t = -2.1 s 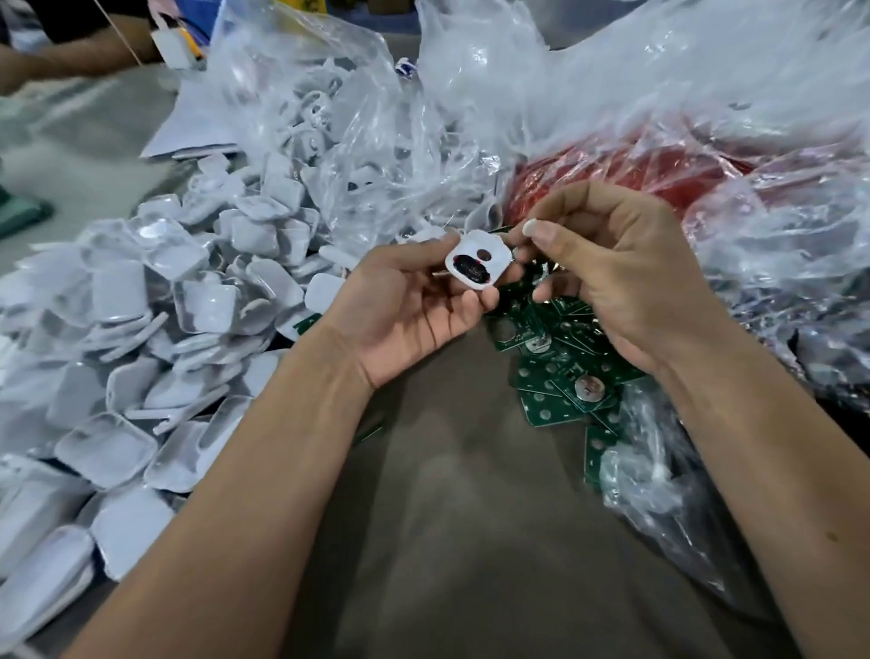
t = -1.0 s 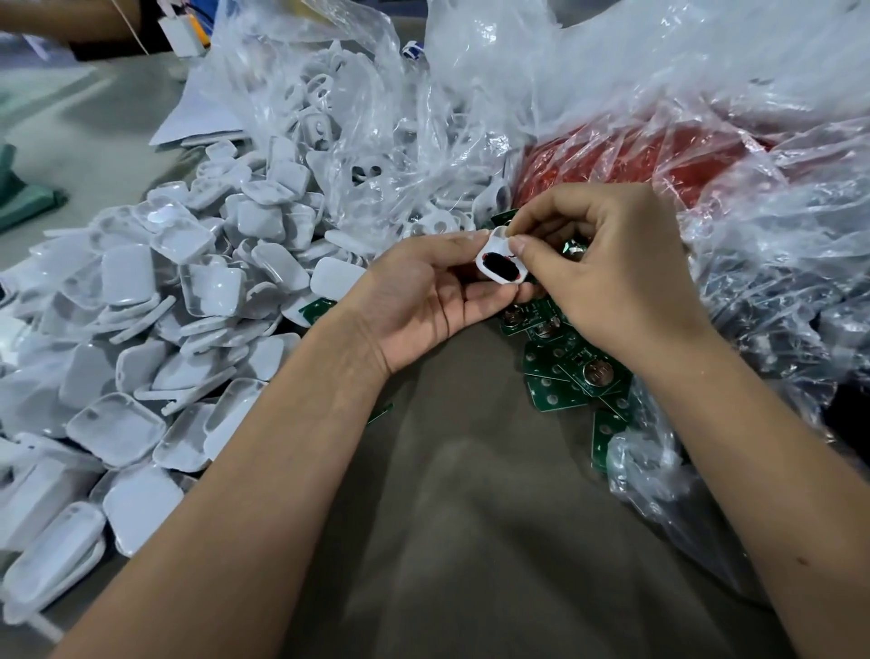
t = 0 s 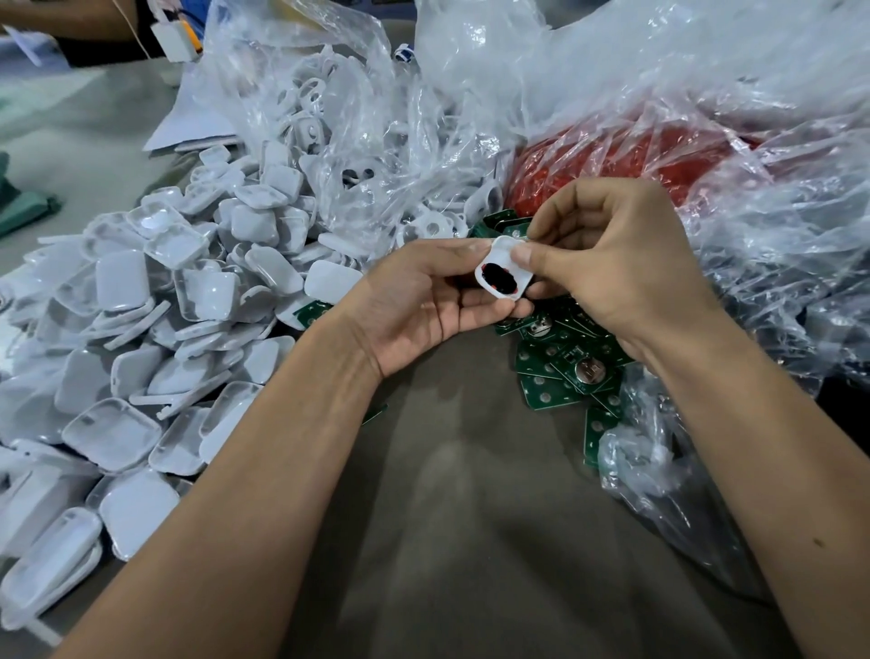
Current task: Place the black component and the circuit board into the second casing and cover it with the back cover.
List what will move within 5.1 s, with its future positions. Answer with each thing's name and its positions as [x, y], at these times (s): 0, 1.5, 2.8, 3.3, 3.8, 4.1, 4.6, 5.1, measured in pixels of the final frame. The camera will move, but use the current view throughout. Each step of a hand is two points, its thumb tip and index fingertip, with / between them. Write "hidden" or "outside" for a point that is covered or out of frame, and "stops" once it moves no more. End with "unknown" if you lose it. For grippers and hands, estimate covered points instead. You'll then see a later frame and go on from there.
white casing with keyring loop: [504, 269] [473, 207] [485, 219] [488, 216] [493, 227] [502, 239] [506, 240] [512, 238]
translucent silicone insert: hidden hidden hidden [566, 137] [539, 203] [521, 215] [531, 218] [513, 236]
left hand: [486, 255]/[520, 258] [456, 197]/[488, 189] [474, 215]/[498, 200] [478, 219]/[490, 197] [479, 229]/[509, 210] [481, 232]/[513, 225] [491, 239]/[519, 225] [494, 238]/[529, 228]
right hand: [513, 256]/[531, 242] [570, 36]/[561, 30] [552, 47]/[561, 48] [563, 137]/[571, 130] [547, 207]/[542, 193] [536, 209]/[541, 202] [532, 210]/[541, 190] [514, 219]/[524, 205]

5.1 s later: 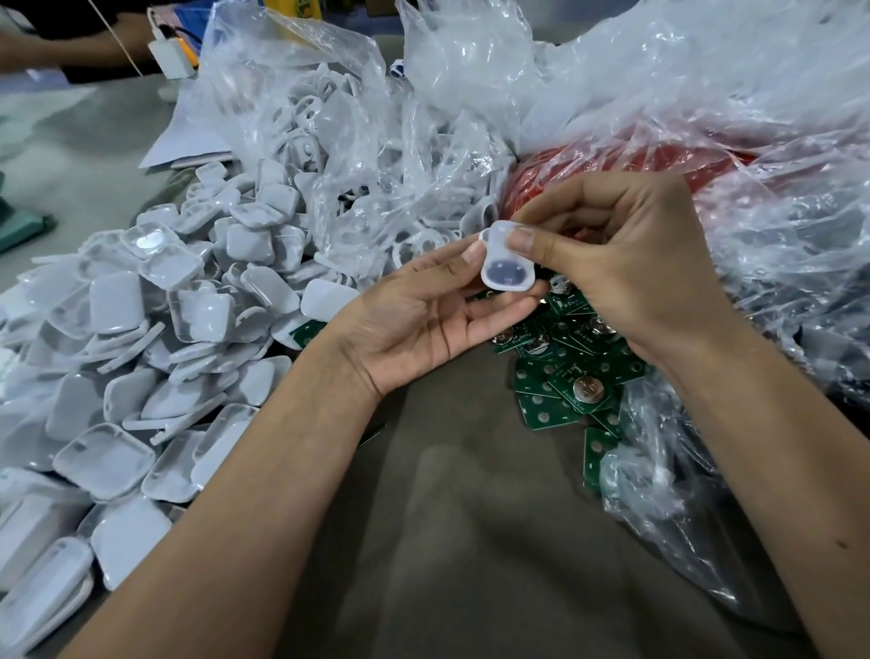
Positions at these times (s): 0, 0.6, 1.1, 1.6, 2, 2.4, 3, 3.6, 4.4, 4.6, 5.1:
white casing with keyring loop: [507, 257] [509, 258] [494, 242] [497, 247] [495, 247] [494, 250] [492, 241] [489, 240] [465, 222] [478, 240] [492, 355]
translucent silicone insert: [508, 255] [510, 259] [495, 244] [499, 250] [495, 249] [494, 251] [492, 244] [490, 243] [468, 222] [481, 240] [495, 357]
green circuit board with coin battery: hidden hidden hidden hidden hidden hidden hidden hidden [530, 304] [551, 239] [559, 239]
left hand: [490, 258]/[525, 246] [491, 257]/[528, 242] [478, 244]/[517, 222] [484, 253]/[522, 217] [482, 254]/[512, 223] [481, 257]/[509, 229] [470, 242]/[501, 221] [468, 239]/[499, 222] [467, 248]/[466, 198] [483, 279]/[476, 220] [494, 389]/[484, 336]
right hand: [509, 239]/[519, 224] [502, 247]/[512, 233] [509, 236]/[515, 226] [512, 249]/[518, 237] [497, 261]/[506, 249] [497, 263]/[503, 251] [525, 244]/[509, 251] [521, 237]/[503, 240] [510, 319]/[515, 293] [556, 234]/[550, 211] [568, 227]/[545, 213]

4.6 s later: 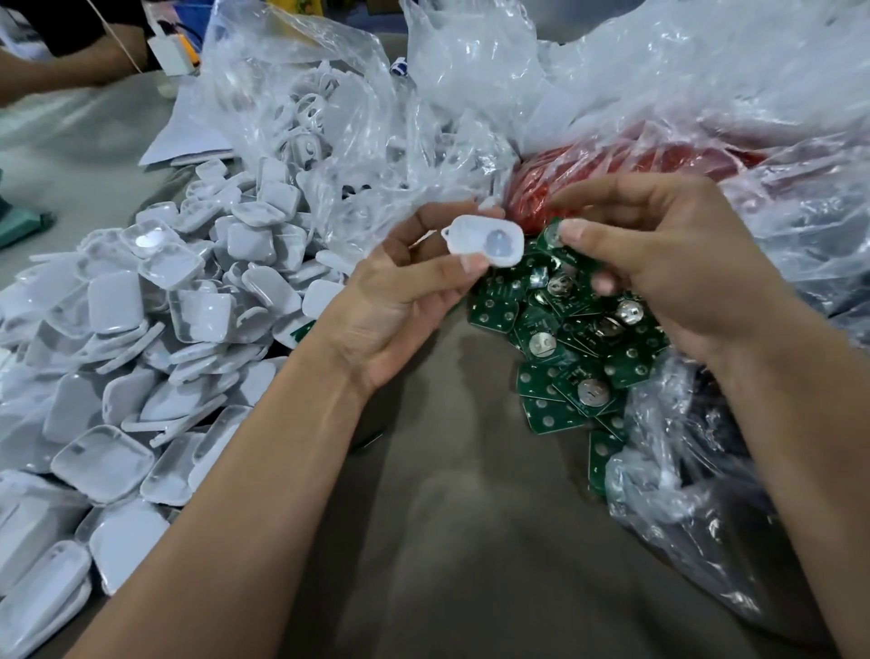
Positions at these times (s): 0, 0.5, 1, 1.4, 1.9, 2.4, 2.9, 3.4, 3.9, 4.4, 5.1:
white casing with keyring loop: [484, 240] [496, 357] [487, 369] [487, 369] [487, 369] [487, 369] [487, 369] [487, 370] [494, 345] [507, 268] [520, 271]
translucent silicone insert: [487, 240] [499, 359] [490, 370] [490, 370] [490, 370] [490, 370] [490, 370] [491, 371] [497, 345] [509, 268] hidden
green circuit board with coin battery: [557, 239] [565, 240] [534, 246] [524, 244] [512, 244] [528, 217] [534, 215] [524, 220] [519, 237] [529, 218] [525, 251]
thin green circuit board edge strip: hidden hidden hidden hidden hidden [501, 255] [430, 350] hidden hidden hidden hidden
left hand: [488, 280]/[482, 220] [499, 391]/[489, 337] [530, 304]/[513, 291] [508, 274]/[512, 269] [496, 260]/[496, 267] [487, 244]/[488, 256] [415, 196]/[405, 257] [494, 363]/[490, 289] [501, 376]/[485, 330] [515, 296]/[490, 271] [540, 280]/[497, 257]
right hand: [562, 235]/[556, 211] [574, 227]/[551, 213] [546, 236]/[549, 223] [534, 238]/[528, 219] [529, 230]/[520, 236] [534, 208]/[517, 221] [536, 235]/[521, 211] [530, 233]/[525, 203] [532, 236]/[532, 214] [548, 216]/[553, 211] [539, 229]/[542, 225]

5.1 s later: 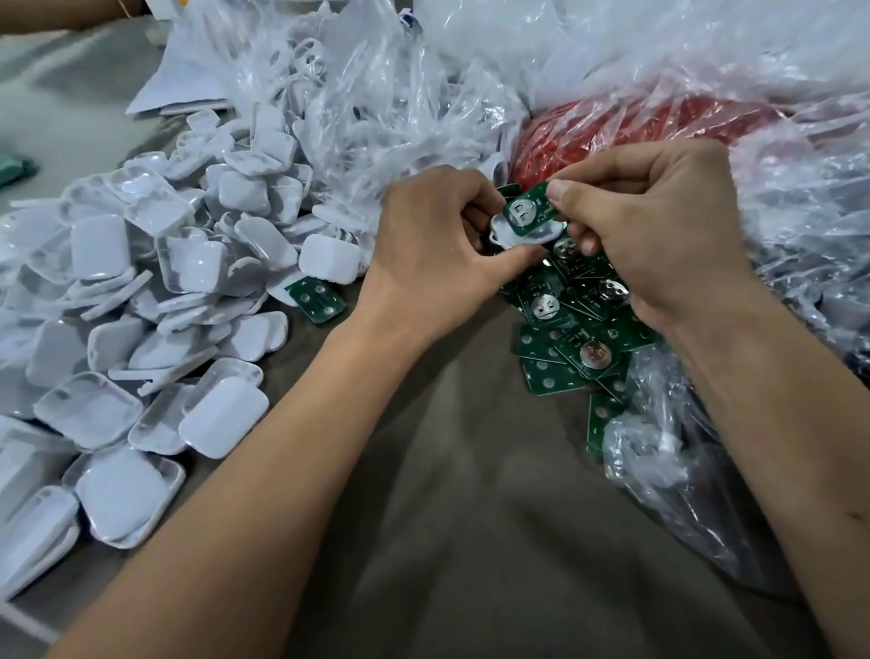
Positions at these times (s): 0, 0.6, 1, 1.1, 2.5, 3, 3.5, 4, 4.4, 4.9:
white casing with keyring loop: [525, 231] [525, 230] [522, 232] [522, 232] [533, 174] [516, 179] [518, 190] stops
green circuit board with coin battery: [531, 209] [528, 220] [522, 227] [520, 227] [537, 175] [517, 184] [518, 195] stops
left hand: [546, 240]/[501, 216] [543, 244]/[502, 222] [546, 246]/[502, 217] [548, 247]/[503, 218] [518, 211]/[533, 170] [500, 190]/[545, 180] [509, 196]/[547, 192] [511, 213]/[542, 200] stops
right hand: [547, 186]/[551, 181] [543, 197]/[547, 194] [521, 193]/[542, 196] [518, 202]/[543, 199] [550, 162]/[527, 170] [520, 169]/[536, 133] [520, 184]/[536, 165] [523, 190]/[521, 159] [525, 188]/[526, 163] [518, 192]/[525, 170]

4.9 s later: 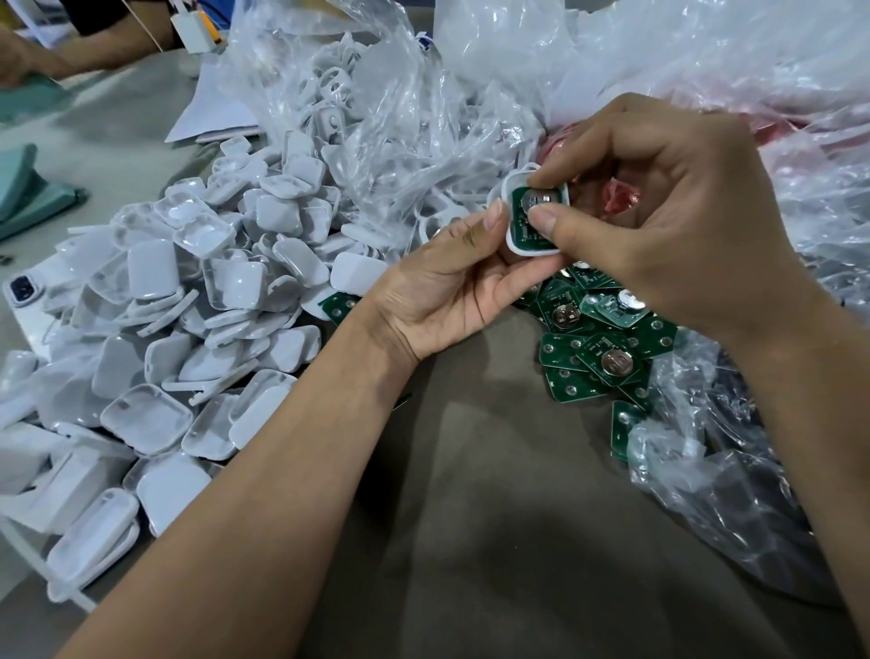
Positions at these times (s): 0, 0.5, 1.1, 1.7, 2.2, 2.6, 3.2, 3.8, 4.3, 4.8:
white casing with keyring loop: [536, 213] [536, 217] [533, 210] [517, 203] [507, 195] [511, 198] [352, 69] [342, 81] [437, 133] [479, 159]
green circuit board with coin battery: [537, 217] [537, 221] [534, 214] [523, 203] [512, 195] [518, 197] [350, 61] [338, 75] [438, 130] [486, 157]
white plastic back cover: [357, 274] [357, 274] [357, 274] [357, 274] [357, 274] [357, 274] [377, 280] [470, 250] [540, 224] [622, 151]
white plastic back cover: hidden hidden hidden hidden hidden hidden hidden [424, 231] [485, 282] [485, 282]
left hand: [537, 232]/[562, 220] [532, 223]/[570, 226] [538, 216]/[568, 215] [534, 251]/[531, 179] [521, 221]/[515, 177] [525, 219]/[524, 183] [362, 89]/[404, 76] [362, 98]/[382, 73] [449, 158]/[455, 119] [496, 198]/[489, 140]
right hand: [538, 209]/[544, 187] [533, 214]/[544, 198] [525, 213]/[560, 193] [584, 131]/[551, 148] [540, 179]/[524, 177] [548, 178]/[529, 169] [378, 283]/[385, 269] [470, 277]/[464, 264] [535, 244]/[528, 234] [638, 132]/[635, 100]

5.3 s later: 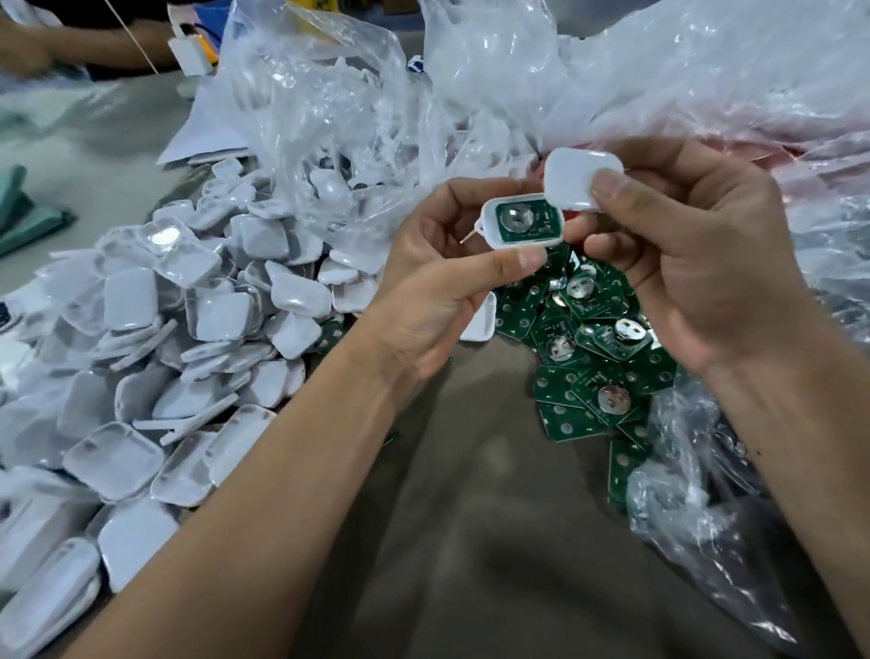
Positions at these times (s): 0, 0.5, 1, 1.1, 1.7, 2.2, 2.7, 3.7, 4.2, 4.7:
white casing with keyring loop: [521, 221] [536, 231] [543, 232] [545, 233] [549, 236] [543, 240] [546, 241] [549, 249] [548, 251] [544, 256]
white plastic back cover: [582, 179] [545, 218] [543, 224] [545, 227] [549, 230] [542, 235] [548, 236] [549, 247] [549, 250] [545, 254]
left hand: [536, 268]/[518, 203] [560, 259]/[521, 217] [560, 261]/[531, 216] [560, 265]/[532, 216] [565, 268]/[515, 217] [567, 264]/[520, 223] [564, 275]/[531, 242] [518, 236]/[529, 247] [521, 236]/[524, 249] [513, 240]/[513, 260]
right hand: [601, 175]/[597, 151] [561, 202]/[563, 185] [558, 210]/[559, 196] [559, 212]/[563, 202] [547, 212]/[561, 205] [547, 216]/[562, 219] [547, 224]/[566, 218] [543, 243]/[569, 228] [556, 220]/[562, 221] [551, 222]/[560, 230]

